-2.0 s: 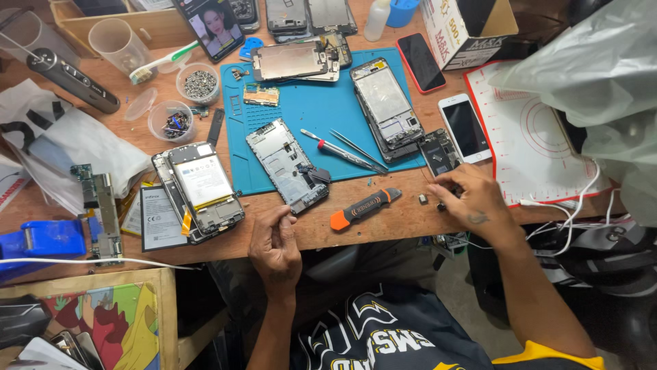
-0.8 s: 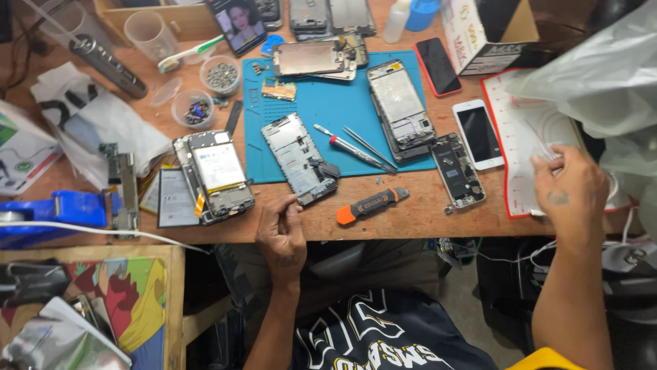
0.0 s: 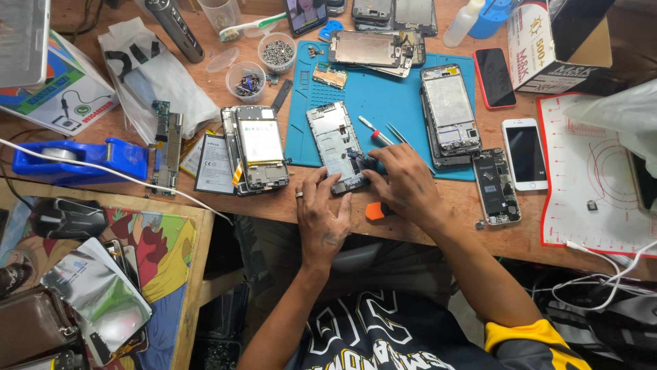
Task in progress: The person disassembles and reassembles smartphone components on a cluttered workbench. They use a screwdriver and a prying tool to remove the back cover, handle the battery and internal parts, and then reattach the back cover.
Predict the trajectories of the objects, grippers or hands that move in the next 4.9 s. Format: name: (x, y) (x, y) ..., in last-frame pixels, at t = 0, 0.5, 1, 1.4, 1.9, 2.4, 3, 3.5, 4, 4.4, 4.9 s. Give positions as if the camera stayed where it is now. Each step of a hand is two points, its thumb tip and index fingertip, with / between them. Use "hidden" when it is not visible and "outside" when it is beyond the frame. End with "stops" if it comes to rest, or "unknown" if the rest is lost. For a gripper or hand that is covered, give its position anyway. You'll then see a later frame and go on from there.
small circuit board with black flex cable: (354, 179) (360, 180) (359, 187) (355, 189) (351, 185) (351, 187) (351, 185) (349, 191) (350, 191) (352, 184) (349, 180)
left hand: (350, 197)/(339, 174) (347, 193)/(339, 175) (349, 193)/(346, 191) (343, 191)/(340, 197) (338, 191)/(335, 185) (339, 196)/(336, 183) (340, 196)/(337, 186) (335, 194)/(332, 187) (336, 195)/(331, 184) (336, 192)/(333, 191) (331, 182)/(329, 182)
right hand: (367, 174)/(372, 154) (381, 168)/(372, 156) (367, 186)/(359, 179) (367, 183)/(359, 177) (372, 194)/(364, 184) (364, 194)/(361, 185) (364, 188)/(363, 181) (361, 202)/(361, 198) (363, 201)/(365, 198) (366, 183)/(363, 172) (363, 181)/(362, 172)

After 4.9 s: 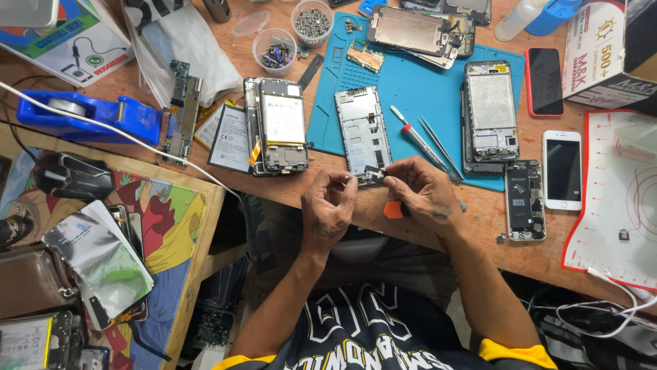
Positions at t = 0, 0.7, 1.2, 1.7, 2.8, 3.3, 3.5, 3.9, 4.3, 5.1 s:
phone screen with metal frame: (363, 135) (363, 135) (363, 135) (359, 138) (368, 155) (363, 160) (360, 160) (341, 149) (344, 144) (389, 136)
small circuit board with black flex cable: (371, 177) (325, 127) (320, 117) stops
left hand: (355, 180)/(351, 179) (315, 104)/(319, 98) (349, 167)/(347, 148) (353, 177)/(328, 151) (354, 194)/(352, 174) (352, 192)/(351, 176) (349, 191)/(347, 174) (332, 185)/(329, 171) (338, 180)/(334, 165) (353, 141)/(346, 125)
right hand: (387, 182)/(387, 172) (396, 176)/(398, 170) (396, 174)/(400, 164) (389, 181)/(393, 163) (387, 153)/(390, 147) (388, 153)/(386, 149) (381, 156)/(381, 152) (374, 134)/(378, 134) (382, 148)/(375, 133) (427, 132)/(380, 131)

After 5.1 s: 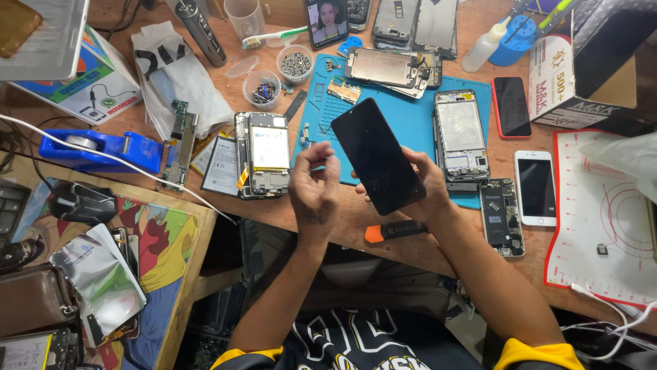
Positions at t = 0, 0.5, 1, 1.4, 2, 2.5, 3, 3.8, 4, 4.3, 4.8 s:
phone screen with metal frame: (378, 156) (365, 183) (354, 185) (348, 178) (347, 174) (346, 168) (335, 181) (329, 177) stops
orange and black prying tool: (398, 229) (398, 229) (398, 229) (398, 229) (398, 229) (398, 229) (403, 227) (425, 216) (424, 219) (412, 222) (422, 234)
left hand: (337, 158)/(332, 145) (320, 157)/(323, 153) (312, 152)/(317, 155) (314, 156)/(324, 157) (324, 170)/(326, 158) (340, 172)/(334, 157) (315, 173)/(355, 161) (297, 168)/(350, 156) stops
right hand: (406, 150)/(366, 151) (388, 171)/(366, 179) (375, 186)/(357, 182) (372, 182)/(364, 181) (371, 187)/(363, 179) (364, 192)/(359, 180) (404, 234)/(404, 201) (436, 224)/(443, 209) (445, 229)/(456, 212) (411, 227)/(420, 214) (427, 217)/(421, 205)

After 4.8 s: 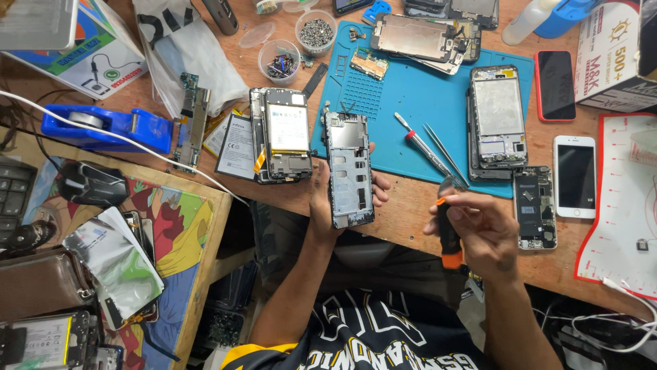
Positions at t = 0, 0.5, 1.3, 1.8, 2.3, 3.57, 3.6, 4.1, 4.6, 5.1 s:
phone screen with metal frame: (349, 170) (351, 171) (367, 163) (374, 170) (396, 191) (398, 195) (398, 195) (395, 197) (397, 201) (403, 186)
orange and black prying tool: (449, 231) (472, 208) (460, 216) (449, 204) (503, 198) (494, 158) (494, 158) (495, 143) (487, 142) (497, 138)
left hand: (317, 161)/(371, 145) (323, 165)/(374, 150) (365, 170)/(357, 156) (357, 169)/(364, 165) (381, 178)/(388, 173) (380, 178)/(388, 173) (380, 178)/(389, 174) (380, 181)/(387, 184) (381, 184)/(384, 192) (395, 167)/(391, 152)
right hand: (456, 215)/(451, 202) (450, 221)/(430, 191) (425, 201)/(420, 183) (413, 193)/(416, 174) (463, 183)/(468, 170) (445, 159)/(455, 152) (444, 159)/(455, 153) (446, 155)/(453, 146) (457, 155)/(457, 149) (464, 143)/(461, 133)

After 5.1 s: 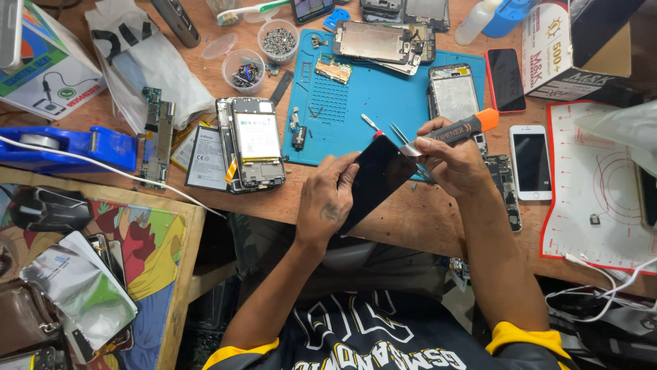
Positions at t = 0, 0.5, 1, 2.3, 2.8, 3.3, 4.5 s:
orange and black prying tool: (455, 132) (454, 136) (456, 139) (458, 141) (456, 143) (452, 146) (451, 137)
left hand: (362, 167)/(357, 153) (389, 203)/(360, 148) (389, 202)/(358, 147) (390, 204)/(364, 150) (384, 203)/(358, 149) (383, 205)/(359, 151) (378, 210)/(363, 147)
right hand: (425, 139)/(421, 130) (421, 145)/(420, 139) (414, 146)/(417, 141) (417, 152)/(421, 146) (410, 148)/(416, 144) (406, 148)/(413, 144) (417, 147)/(416, 141)

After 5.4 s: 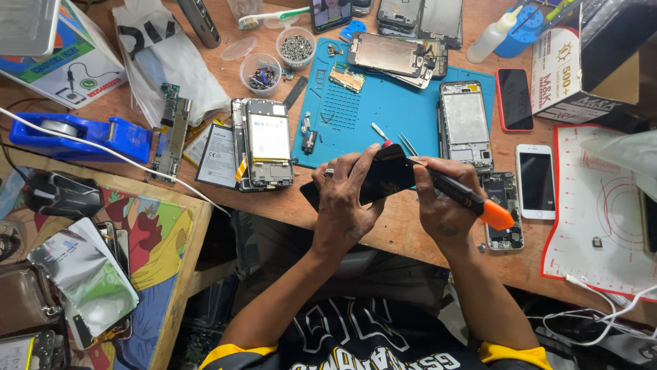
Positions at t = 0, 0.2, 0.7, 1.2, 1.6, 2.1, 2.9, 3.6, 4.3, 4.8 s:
phone screen with metal frame: (361, 181) (360, 181) (361, 183) (364, 184) (367, 184) (372, 187) (359, 184) (332, 172) (330, 165) (340, 161)
orange and black prying tool: (460, 193) (454, 198) (477, 155) (478, 155) (480, 157) (477, 148) (458, 146) (367, 88) (378, 76) (408, 90)
left hand: (391, 197)/(375, 145) (389, 196)/(372, 147) (392, 200)/(376, 149) (392, 204)/(377, 151) (394, 207)/(382, 150) (398, 211)/(386, 153) (395, 162)/(366, 170) (331, 124)/(324, 150) (330, 118)/(324, 145) (353, 127)/(335, 150)
right hand: (418, 168)/(434, 165) (413, 170)/(428, 166) (426, 159)/(434, 154) (424, 160)/(433, 155) (428, 163)/(435, 158) (441, 160)/(437, 154) (401, 159)/(408, 152) (418, 148)/(422, 122) (479, 44)/(525, 22) (484, 56)/(510, 42)

